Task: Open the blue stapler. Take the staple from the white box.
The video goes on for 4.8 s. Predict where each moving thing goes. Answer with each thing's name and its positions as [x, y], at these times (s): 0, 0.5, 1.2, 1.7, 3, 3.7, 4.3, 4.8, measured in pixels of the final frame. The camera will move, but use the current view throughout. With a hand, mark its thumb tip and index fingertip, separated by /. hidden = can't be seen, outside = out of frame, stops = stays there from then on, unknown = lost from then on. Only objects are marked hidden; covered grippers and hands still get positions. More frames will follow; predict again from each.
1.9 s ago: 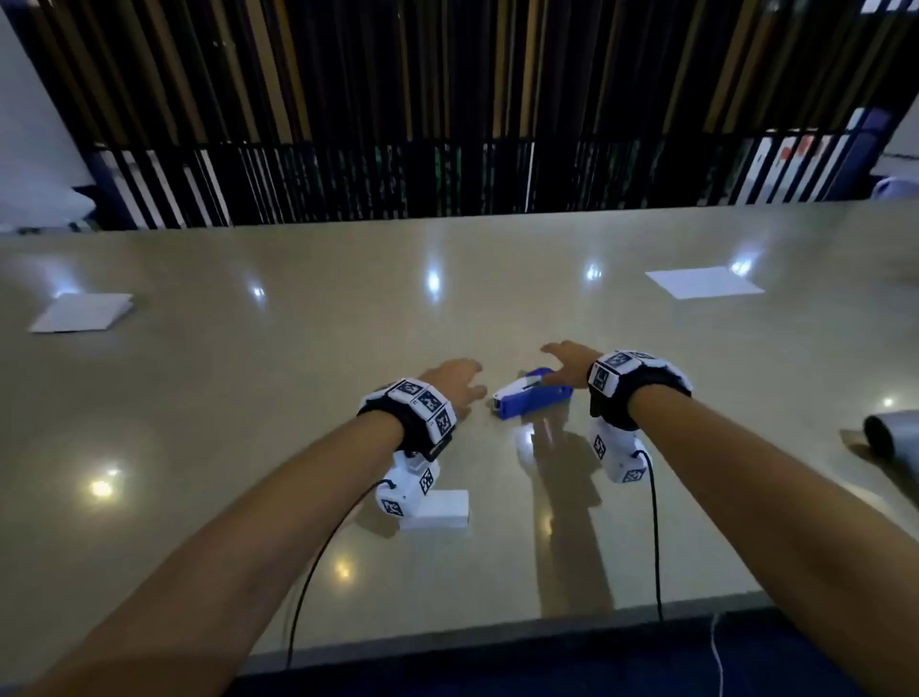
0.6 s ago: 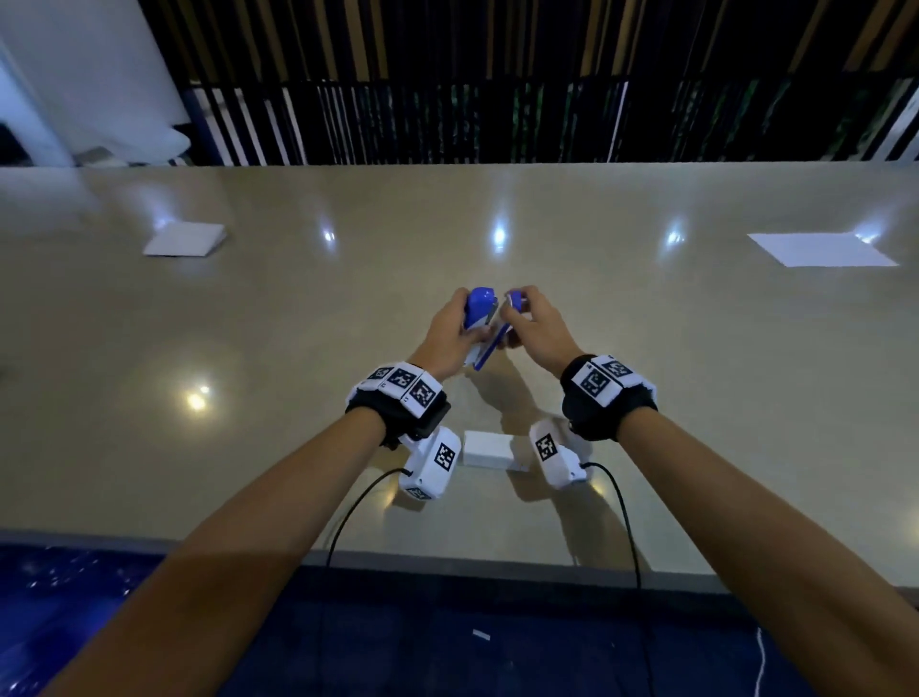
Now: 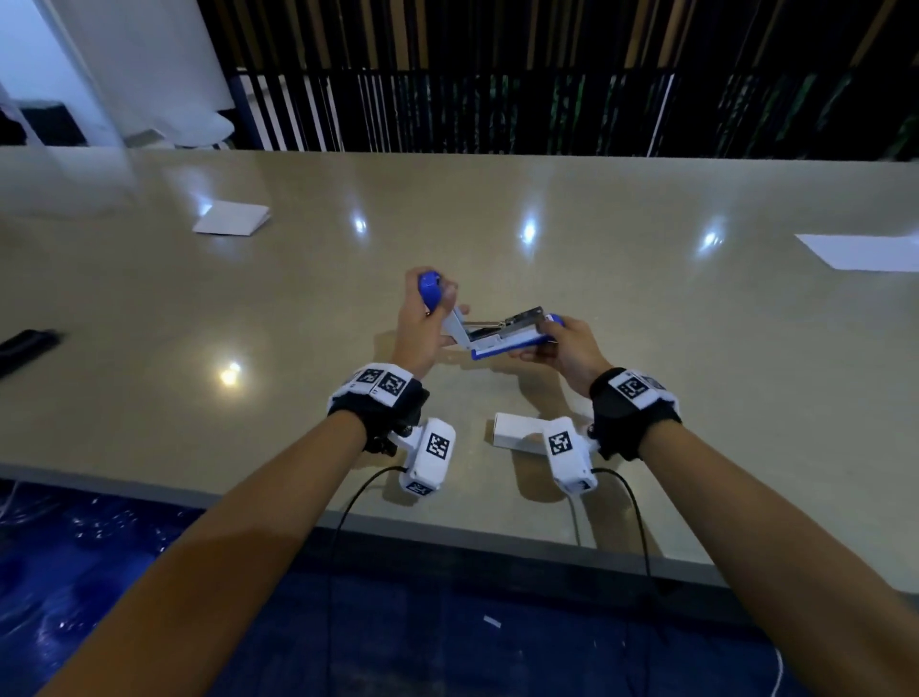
blue stapler: [482, 333] [512, 314] [525, 358] [504, 365] [527, 379] stops
small white staple box: [523, 433] [523, 433] [523, 433] [523, 433] [534, 363] [537, 372] [531, 360] [531, 359]
left hand: [457, 289]/[447, 280] [433, 303]/[423, 282] [526, 362]/[520, 347] [510, 367]/[512, 344] [546, 373]/[555, 355] [551, 385]/[553, 373] [543, 372]/[546, 356] [543, 373]/[544, 356]
right hand: [537, 322]/[526, 322] [580, 316]/[572, 310] [583, 353]/[585, 351] [550, 381]/[558, 368] [551, 376]/[555, 354] [549, 393]/[566, 376] [549, 364]/[558, 350] [541, 372]/[560, 340]

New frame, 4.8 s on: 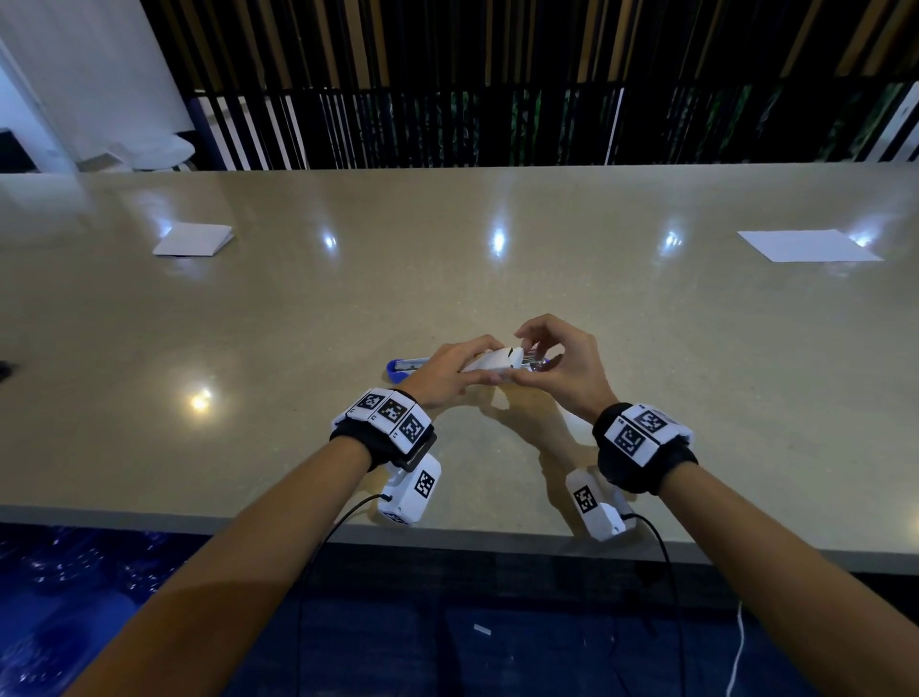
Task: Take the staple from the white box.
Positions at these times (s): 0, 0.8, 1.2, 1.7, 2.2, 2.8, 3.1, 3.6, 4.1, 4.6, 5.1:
small white staple box: [494, 361] [482, 354] [480, 357] [484, 354] [480, 349] [487, 346] [481, 347] [477, 342] [476, 350] [465, 344] [462, 342]
left hand: [505, 373]/[506, 357] [494, 361]/[495, 343] [496, 368]/[497, 348] [495, 365]/[498, 345] [488, 359]/[496, 325] [503, 353]/[513, 322] [499, 362]/[497, 327] [488, 352]/[489, 324] [485, 358]/[490, 335] [477, 352]/[483, 330] [470, 342]/[484, 328]
right hand: [503, 371]/[519, 340] [508, 347]/[504, 345] [503, 347]/[499, 348] [513, 345]/[506, 345] [506, 334]/[507, 353] [497, 355]/[502, 339] [496, 356]/[501, 339] [497, 343]/[497, 337] [491, 349]/[495, 351] [485, 345]/[488, 349] [502, 345]/[497, 350]

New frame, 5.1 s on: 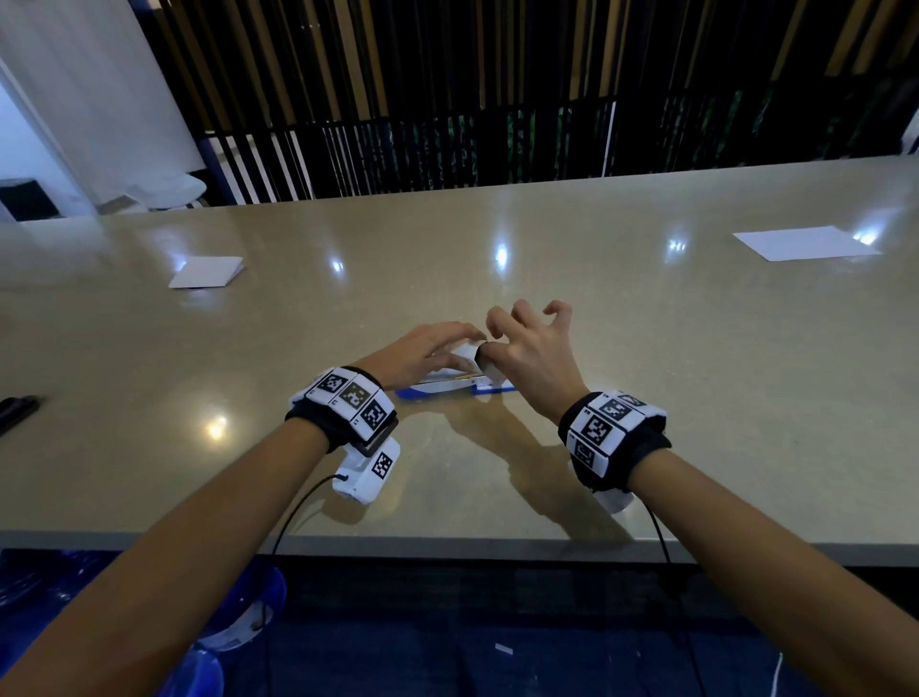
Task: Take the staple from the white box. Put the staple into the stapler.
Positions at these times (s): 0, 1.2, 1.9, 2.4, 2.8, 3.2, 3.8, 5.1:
small white staple box: [462, 354] [465, 345] [471, 360] [474, 384] [469, 379] [475, 375] [480, 359] [479, 359]
strip of metal staples: hidden [485, 350] [527, 315] [526, 331] [542, 351] [536, 349] stops
left hand: [470, 354]/[483, 340] [468, 353]/[481, 337] [485, 364]/[489, 344] [486, 344]/[493, 353] [488, 349]/[491, 358] [494, 358]/[493, 341] [498, 356]/[491, 332] [495, 354]/[488, 333]
right hand: [502, 355]/[496, 359] [483, 360]/[499, 354] [544, 313]/[536, 312] [542, 328]/[542, 326] [543, 343]/[544, 327] [507, 344]/[501, 342] [504, 338]/[504, 339] [501, 340]/[494, 339]

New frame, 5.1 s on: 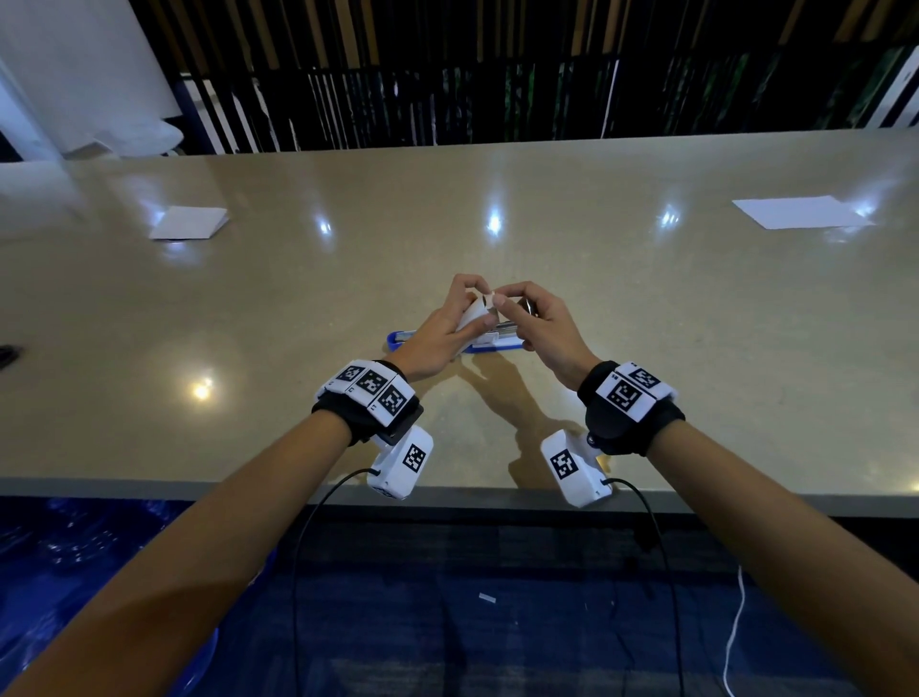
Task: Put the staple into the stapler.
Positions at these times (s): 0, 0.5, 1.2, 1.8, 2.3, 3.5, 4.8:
blue stapler: [480, 342] [480, 342] [480, 342] [480, 342] [480, 342] [480, 342] [476, 314]
small white staple box: [477, 313] [482, 316] [481, 326] [481, 332] [480, 324] [502, 406] [502, 406]
strip of metal staples: [530, 306] hidden hidden hidden hidden [526, 318] [499, 324]
left hand: [493, 309]/[487, 288] [498, 315]/[493, 291] [495, 323]/[490, 312] [498, 332]/[490, 319] [500, 324]/[491, 307] [514, 306]/[510, 312] [484, 329]/[480, 323]
right hand: [500, 295]/[492, 294] [499, 297]/[496, 300] [496, 304]/[492, 312] [498, 310]/[498, 318] [494, 306]/[494, 314] [535, 319]/[552, 265] [530, 323]/[521, 321]

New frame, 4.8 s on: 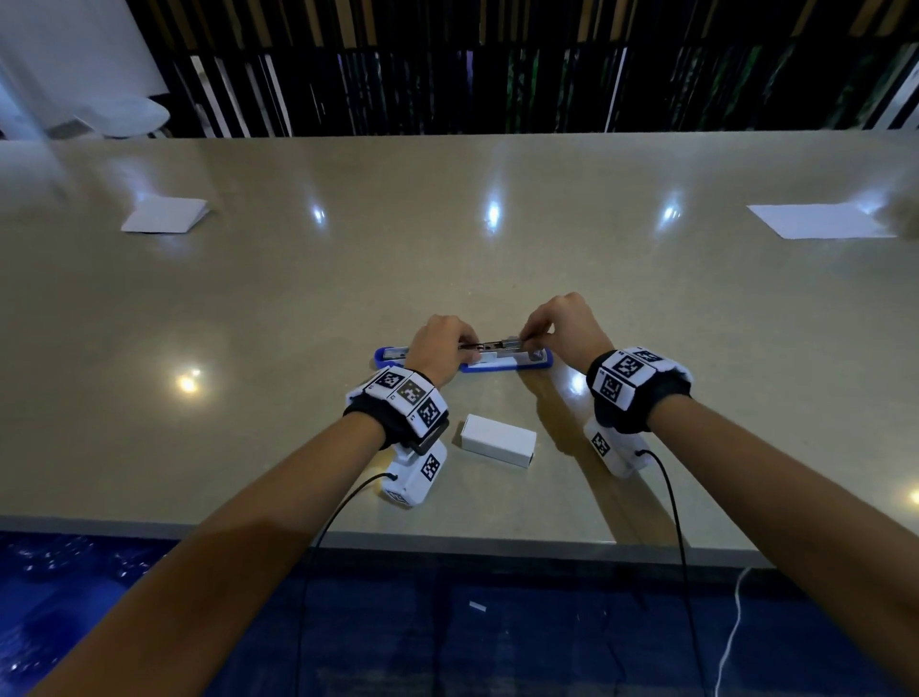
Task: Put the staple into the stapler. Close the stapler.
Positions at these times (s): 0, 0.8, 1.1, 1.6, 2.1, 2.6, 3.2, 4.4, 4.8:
blue stapler: [474, 358] [474, 358] [481, 357] [483, 352] [479, 352] [472, 354] [471, 354] [514, 346] [518, 349]
strip of metal staples: [498, 343] [509, 343] [513, 343] [517, 334] [516, 335] [513, 344] [511, 342] hidden hidden
left hand: [481, 349]/[477, 341] [493, 346]/[490, 340] [510, 338]/[497, 354] [512, 325]/[499, 337] [509, 335]/[495, 325] [497, 359]/[494, 344] [497, 357]/[493, 345] [508, 349]/[510, 331] [503, 350]/[511, 339]
right hand: [533, 344]/[523, 341] [533, 341]/[533, 340] [534, 341]/[530, 341] [531, 337]/[527, 332] [529, 342]/[525, 338] [530, 336]/[526, 331] [530, 334]/[525, 335] [566, 331]/[538, 313] [541, 340]/[539, 339]

